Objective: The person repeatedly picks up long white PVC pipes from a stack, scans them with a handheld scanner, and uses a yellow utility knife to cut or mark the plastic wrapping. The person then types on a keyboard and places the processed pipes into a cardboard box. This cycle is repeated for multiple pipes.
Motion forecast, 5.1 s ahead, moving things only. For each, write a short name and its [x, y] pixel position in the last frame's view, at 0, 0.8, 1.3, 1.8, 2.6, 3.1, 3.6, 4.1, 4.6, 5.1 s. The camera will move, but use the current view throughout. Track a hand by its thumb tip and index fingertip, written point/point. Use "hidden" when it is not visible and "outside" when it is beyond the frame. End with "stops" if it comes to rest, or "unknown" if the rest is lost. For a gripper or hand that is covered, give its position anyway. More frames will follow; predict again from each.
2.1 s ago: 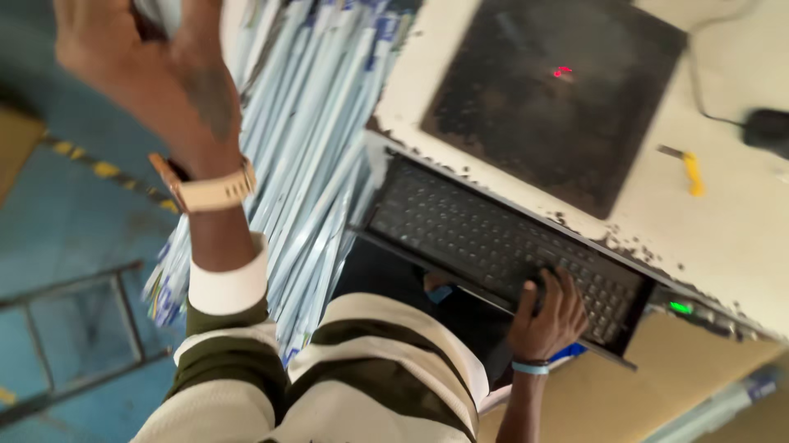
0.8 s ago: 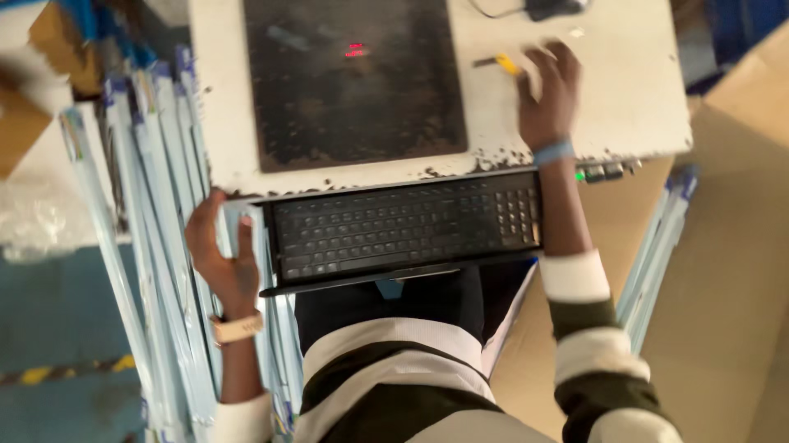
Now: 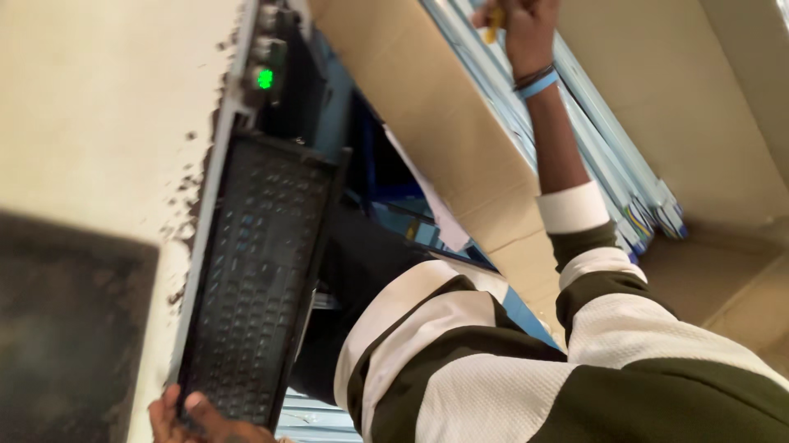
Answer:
long white wrapped tube: hidden [507, 94] [577, 98] [340, 121] [139, 286] [39, 265] [4, 262] [9, 265] outside [5, 276]
yellow utility knife: [494, 21] [579, 78] [623, 108] [617, 139] [36, 183] [40, 266] stops
left hand: [200, 401]/[172, 406] [273, 320]/[246, 312] [286, 302]/[269, 291] [319, 310]/[274, 291] [138, 339]/[93, 334] [48, 325]/outside [7, 302]/outside [11, 305]/outside [19, 299]/outside [10, 305]/outside
right hand: outside [528, 134]/[539, 128] [581, 120]/[599, 108] [523, 123]/[550, 120] [91, 178]/[101, 155] [64, 260]/outside [22, 236]/outside [33, 240]/outside [13, 271]/outside [302, 257]/[288, 235]

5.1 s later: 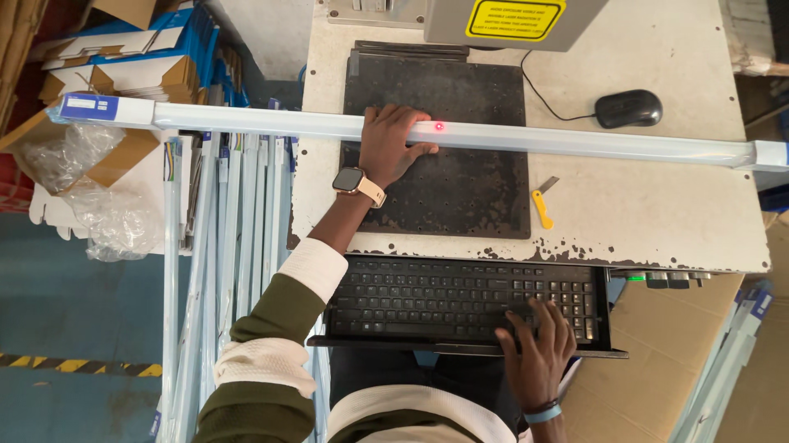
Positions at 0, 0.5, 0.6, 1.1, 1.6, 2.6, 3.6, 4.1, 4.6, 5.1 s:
long white wrapped tube: [432, 133] [433, 133] [433, 132] [431, 132] [431, 132] [431, 132] [430, 132] [434, 141] [62, 299] [213, 355]
left hand: [440, 152]/[425, 122] [440, 151]/[425, 123] [440, 152]/[425, 123] [440, 152]/[426, 122] [440, 151]/[427, 123] [440, 152]/[425, 121] [440, 152]/[426, 122] [442, 158]/[437, 132] [136, 295]/[52, 308] [230, 334]/[207, 346]
right hand: [496, 330]/[509, 313] [496, 326]/[519, 304] [497, 326]/[520, 303] [501, 325]/[520, 303] [501, 324]/[519, 304] [501, 324]/[517, 304] [503, 324]/[518, 305] [507, 344]/[526, 320] [551, 209]/[552, 180] [567, 213]/[570, 203]

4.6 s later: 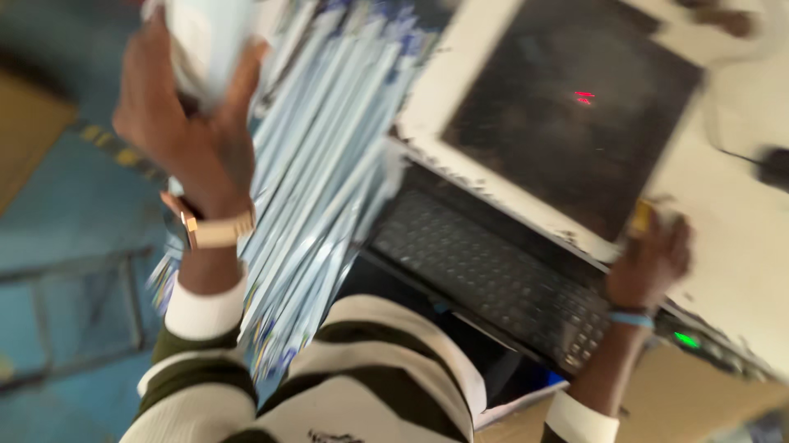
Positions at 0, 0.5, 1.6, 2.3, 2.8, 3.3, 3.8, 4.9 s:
long white wrapped tube: [207, 43] [254, 200] hidden hidden hidden hidden hidden hidden
long white wrapped tube: hidden hidden hidden hidden outside outside outside [672, 423]
yellow utility knife: [642, 217] [646, 226] [743, 416] outside outside outside outside outside
left hand: [263, 80]/[196, 46] [276, 191]/[252, 191] [423, 162]/[412, 151] unknown
right hand: [635, 235]/[657, 207] [645, 249]/[654, 240] [722, 416]/[751, 429] outside outside outside outside outside

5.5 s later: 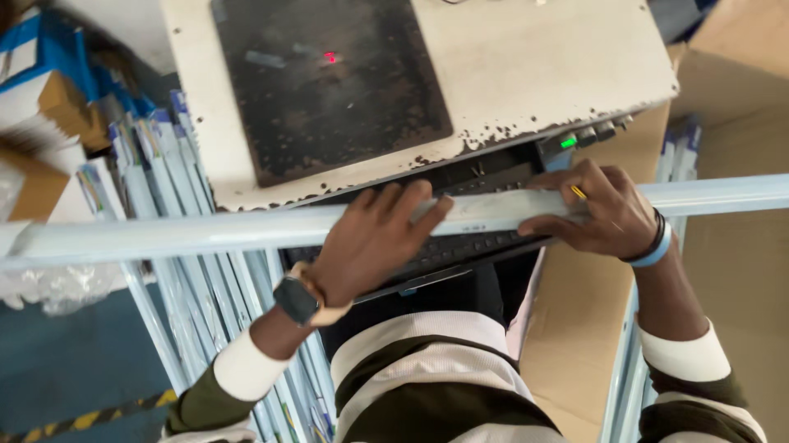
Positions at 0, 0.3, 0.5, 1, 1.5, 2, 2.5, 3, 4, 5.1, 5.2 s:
long white wrapped tube: [444, 215] [389, 139] [366, 120] [375, 127] stops
yellow utility knife: [578, 192] [559, 109] [490, 146] [444, 156] [425, 141] [400, 137] [396, 139] [398, 144] [433, 128] [441, 136] [459, 130]
left hand: [418, 224]/[441, 198] [388, 153]/[381, 139] [370, 127]/[369, 114] [373, 140]/[373, 115] [376, 133]/[374, 120] [378, 133]/[379, 123] stops
right hand: [522, 224]/[563, 188] [503, 138]/[549, 111] [490, 143]/[490, 137] [436, 155]/[441, 148] [407, 129]/[409, 123] [387, 122]/[394, 125] [382, 125]/[393, 132] [387, 135]/[400, 144] [421, 109]/[424, 113] [431, 117]/[433, 119] [442, 110]/[440, 109]

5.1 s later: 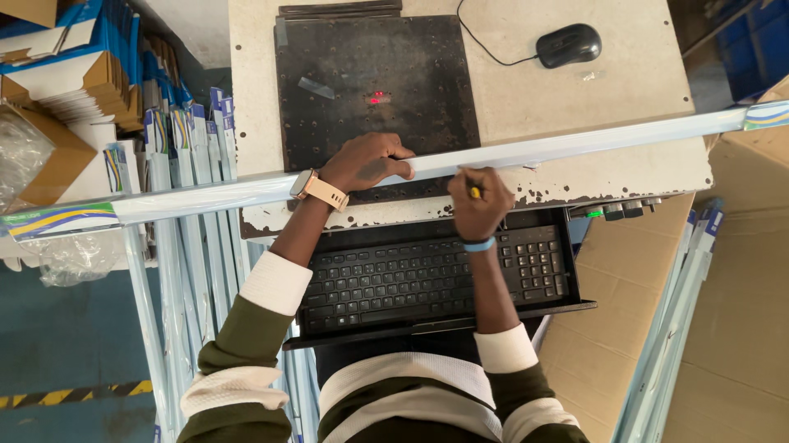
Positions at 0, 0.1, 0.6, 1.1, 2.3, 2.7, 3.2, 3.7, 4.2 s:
yellow utility knife: [472, 188] [492, 186] hidden hidden hidden hidden hidden [503, 148] [484, 160]
left hand: [408, 174]/[414, 164] [410, 174]/[415, 163] [413, 174]/[414, 167] [416, 175]/[418, 163] [416, 177]/[418, 168] [416, 177]/[418, 168] [416, 178]/[418, 166] [428, 170]/[415, 161] [437, 164]/[438, 156]
right hand: [465, 168]/[467, 171] [477, 164]/[475, 163] [431, 165]/[430, 160] [459, 160]/[456, 155] [441, 176]/[440, 174] [441, 180]/[443, 175] [470, 175]/[472, 171] [483, 138]/[483, 135] [477, 141]/[479, 137]

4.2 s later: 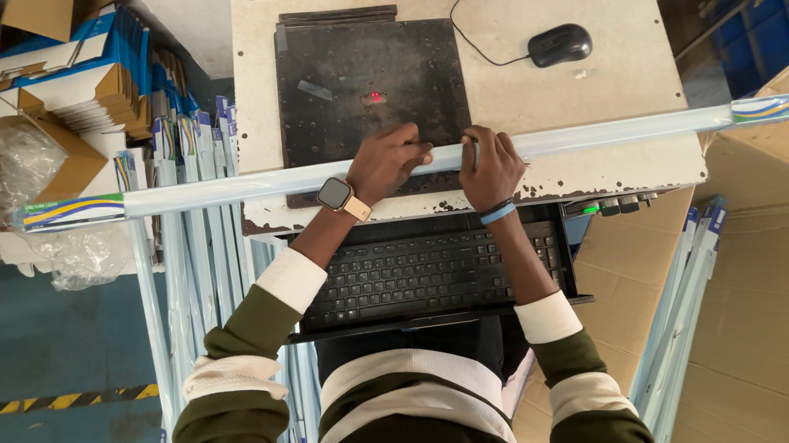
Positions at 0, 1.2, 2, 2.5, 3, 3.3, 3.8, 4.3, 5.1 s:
long white wrapped tube: [413, 161] [419, 160] [417, 160] [415, 160] [420, 159] [405, 154] [378, 98] stops
yellow utility knife: [475, 154] [477, 154] [457, 164] [459, 164] [495, 155] [486, 123] [436, 67] [433, 68] hidden
left hand: [429, 159]/[430, 151] [417, 149]/[418, 151] [426, 150]/[418, 152] [424, 148]/[417, 153] [377, 104]/[370, 75] [387, 176]/[376, 140] [376, 116]/[361, 90] stops
right hand: [468, 135]/[469, 132] [469, 136]/[471, 135] [449, 158]/[452, 153] [449, 158]/[449, 159] [481, 138]/[490, 128] [452, 165]/[468, 124] [402, 112]/[417, 78] [399, 111]/[415, 75] [468, 171]/[473, 164]

